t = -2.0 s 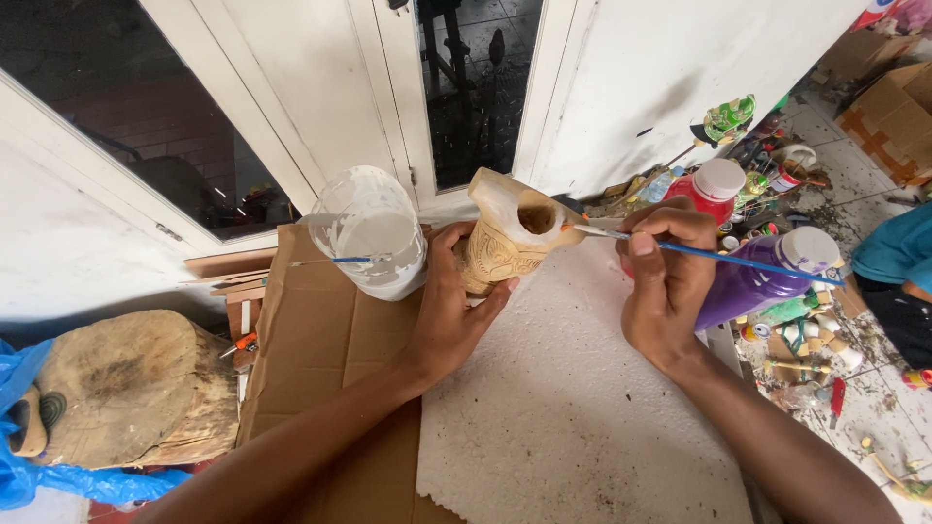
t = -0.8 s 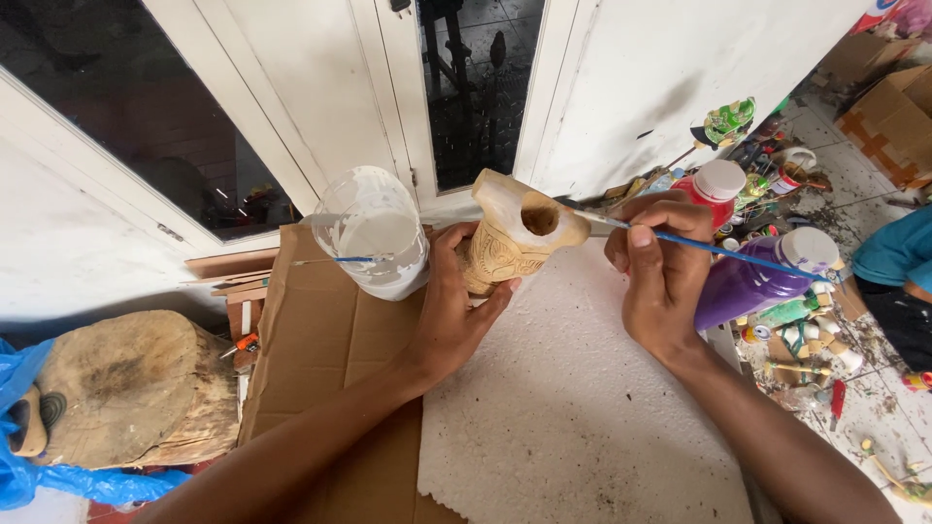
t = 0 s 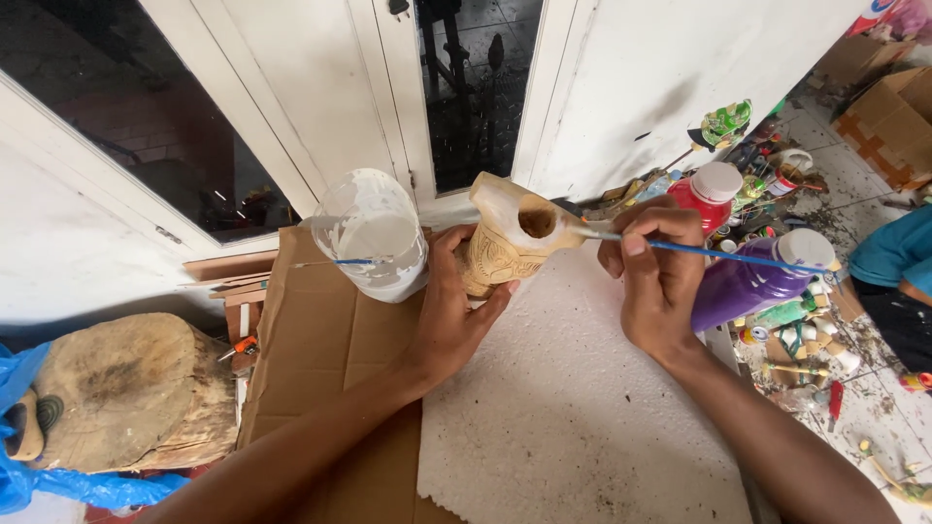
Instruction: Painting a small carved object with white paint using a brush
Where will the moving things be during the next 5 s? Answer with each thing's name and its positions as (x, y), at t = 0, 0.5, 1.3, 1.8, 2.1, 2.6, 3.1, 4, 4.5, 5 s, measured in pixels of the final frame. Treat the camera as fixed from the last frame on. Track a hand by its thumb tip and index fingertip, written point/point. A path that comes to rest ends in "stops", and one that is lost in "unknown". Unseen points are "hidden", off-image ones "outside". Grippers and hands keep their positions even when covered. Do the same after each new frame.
right hand: (636, 230)/(637, 233) (643, 238)/(642, 240) (654, 231)/(655, 230) (641, 224)/(646, 224) (645, 222)/(650, 220) (639, 238)/(644, 240) (659, 225)/(660, 226) (654, 227)/(655, 227) (647, 226)/(649, 226) (647, 227)/(645, 227)

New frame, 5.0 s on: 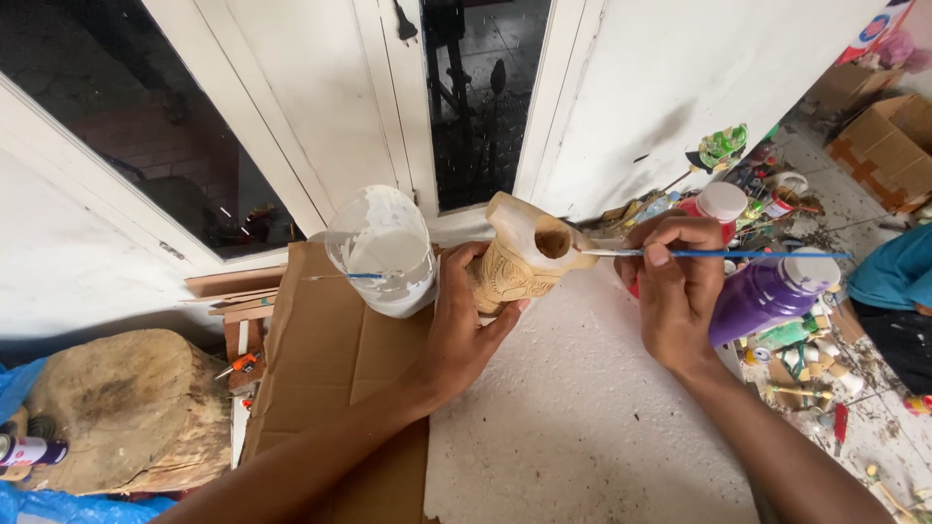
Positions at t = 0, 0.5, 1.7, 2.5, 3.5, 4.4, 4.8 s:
blue-handled paintbrush: (714, 253) (712, 252) (723, 261) (382, 209) (368, 211) (385, 177) (466, 145)
carved tan hollow ornament: (526, 255) (525, 251) (537, 257) (525, 296) (512, 304) (525, 291) (539, 282)
left hand: (522, 303)/(485, 248) (520, 302)/(485, 247) (526, 303)/(495, 249) (530, 318)/(506, 250) (527, 316)/(501, 260) stops
right hand: (656, 244)/(654, 244) (655, 242)/(654, 243) (649, 250)/(655, 246) (402, 206)/(415, 226) (384, 211)/(386, 213) (373, 197)/(379, 194) (425, 165)/(415, 176)

